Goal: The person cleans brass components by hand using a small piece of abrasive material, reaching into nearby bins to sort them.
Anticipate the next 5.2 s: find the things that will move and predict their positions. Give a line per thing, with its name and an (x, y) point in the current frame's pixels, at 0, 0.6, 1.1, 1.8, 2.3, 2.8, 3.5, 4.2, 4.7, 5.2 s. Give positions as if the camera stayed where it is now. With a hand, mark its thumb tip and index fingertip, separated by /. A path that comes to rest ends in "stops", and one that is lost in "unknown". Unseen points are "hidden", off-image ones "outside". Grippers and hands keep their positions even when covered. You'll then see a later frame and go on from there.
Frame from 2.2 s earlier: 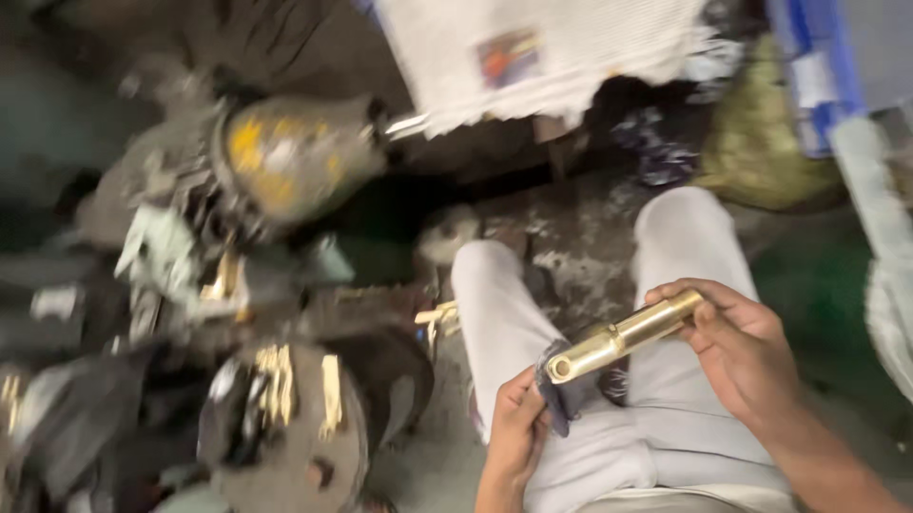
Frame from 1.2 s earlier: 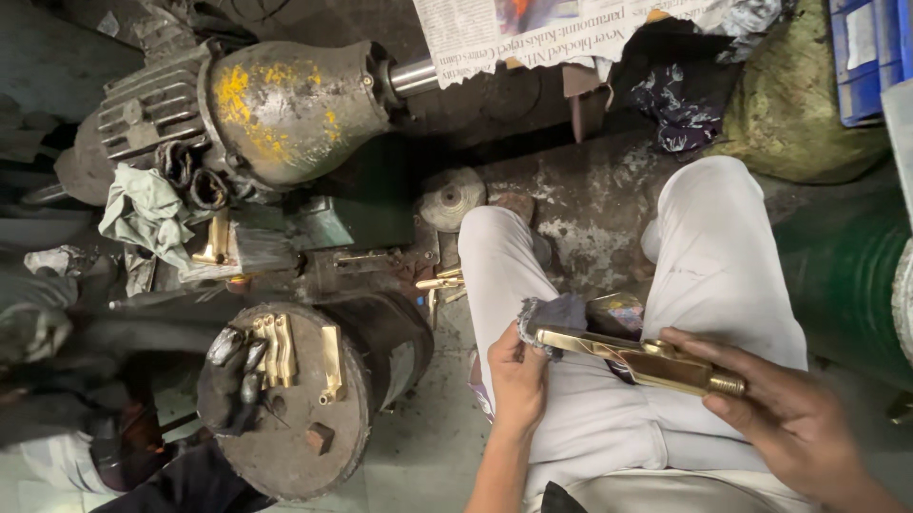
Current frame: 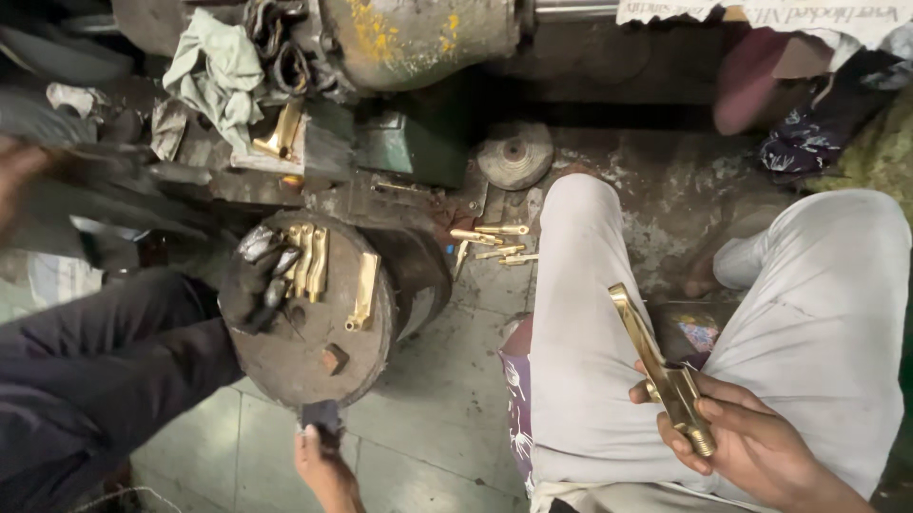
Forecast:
long shiny brass tap body: (662, 370) (745, 339) (802, 318) (828, 356) (746, 390) (729, 418) (742, 403) (729, 209) (722, 191) (718, 182)
small blue-grey cloth pad: (321, 419) (330, 345) (380, 340) (702, 190) (495, 296) (320, 386) (742, 340) (695, 197) (691, 181) (692, 182)
brown polishing compound block: (332, 358) (347, 321) (376, 316) (711, 177) (489, 285) (328, 363) stops
left hand: (304, 445)/(308, 428) (343, 324)/(329, 347) (399, 327)/(381, 321) (738, 192)/(735, 182) unknown
right hand: (704, 396)/(646, 378) (774, 339)/(756, 320) (802, 359)/(781, 324) (843, 404)/(819, 353) (796, 435)/(729, 382) (786, 467)/(696, 408) (745, 489)/(721, 393) (725, 239)/(718, 228) (718, 196)/(723, 185) (714, 189)/(717, 178)

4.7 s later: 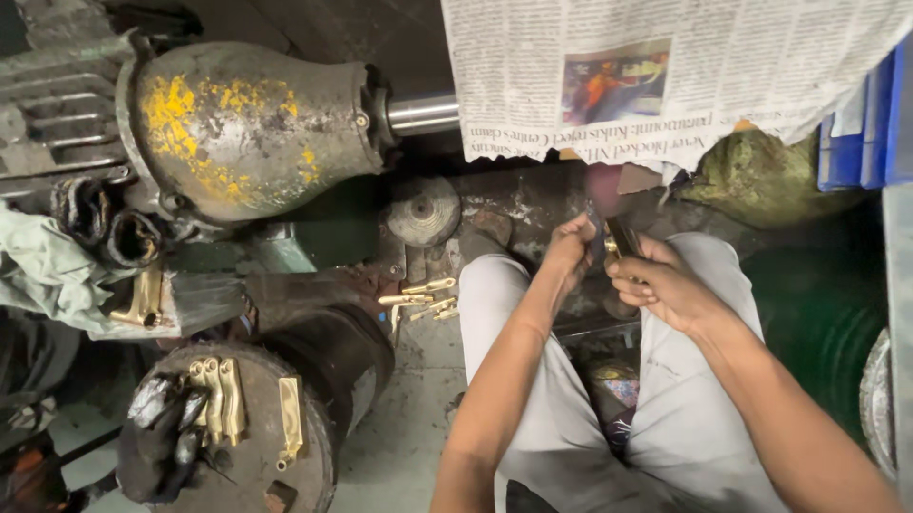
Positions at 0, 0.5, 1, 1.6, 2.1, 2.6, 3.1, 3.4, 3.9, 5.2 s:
long shiny brass tap body: (621, 245) (615, 235) (613, 236) (613, 228) (640, 452) outside outside outside (620, 268) (601, 252)
small blue-grey cloth pad: (592, 225) (593, 225) (592, 226) (590, 209) (607, 385) (677, 468) (699, 471) (699, 460) (591, 243) hidden
left hand: (596, 226)/(605, 214) (593, 221)/(602, 214) (593, 219)/(598, 212) (589, 207)/(596, 201) (600, 399)/(617, 373) (655, 497)/(662, 461) (681, 481)/(692, 454) (679, 469)/(691, 444) (592, 227)/(604, 229) (585, 216)/(596, 209)
right hand: (615, 270)/(617, 257) (610, 259)/(610, 248) (607, 254)/(610, 245) (611, 245)/(616, 244) outside/(613, 452) outside outside outside (615, 299)/(606, 290) (599, 260)/(590, 252)

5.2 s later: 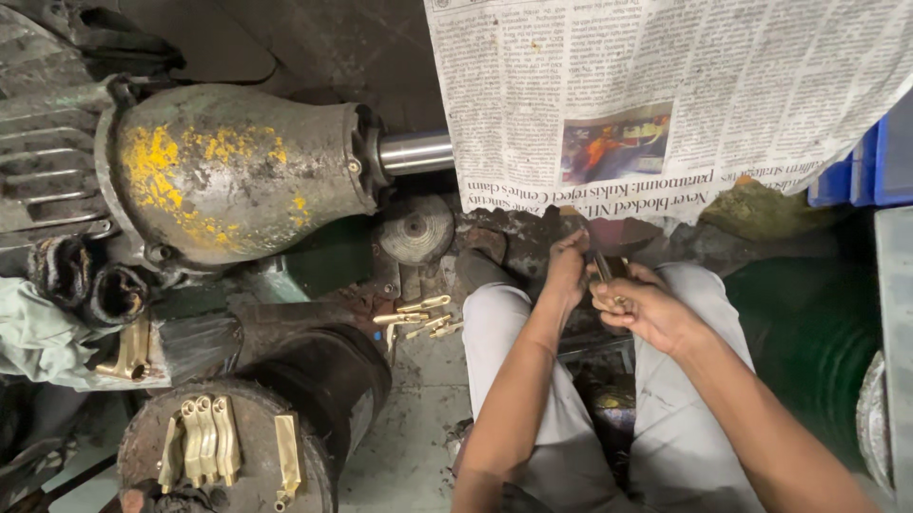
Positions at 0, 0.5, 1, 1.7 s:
long shiny brass tap body: (605, 274) (602, 266) (636, 412) outside
small blue-grey cloth pad: hidden hidden (605, 344) outside
left hand: (587, 234)/(598, 227) (584, 226)/(597, 220) (586, 340)/(599, 322) outside/(724, 508)
right hand: (604, 286)/(594, 277) (603, 283)/(593, 273) outside/(617, 426) outside

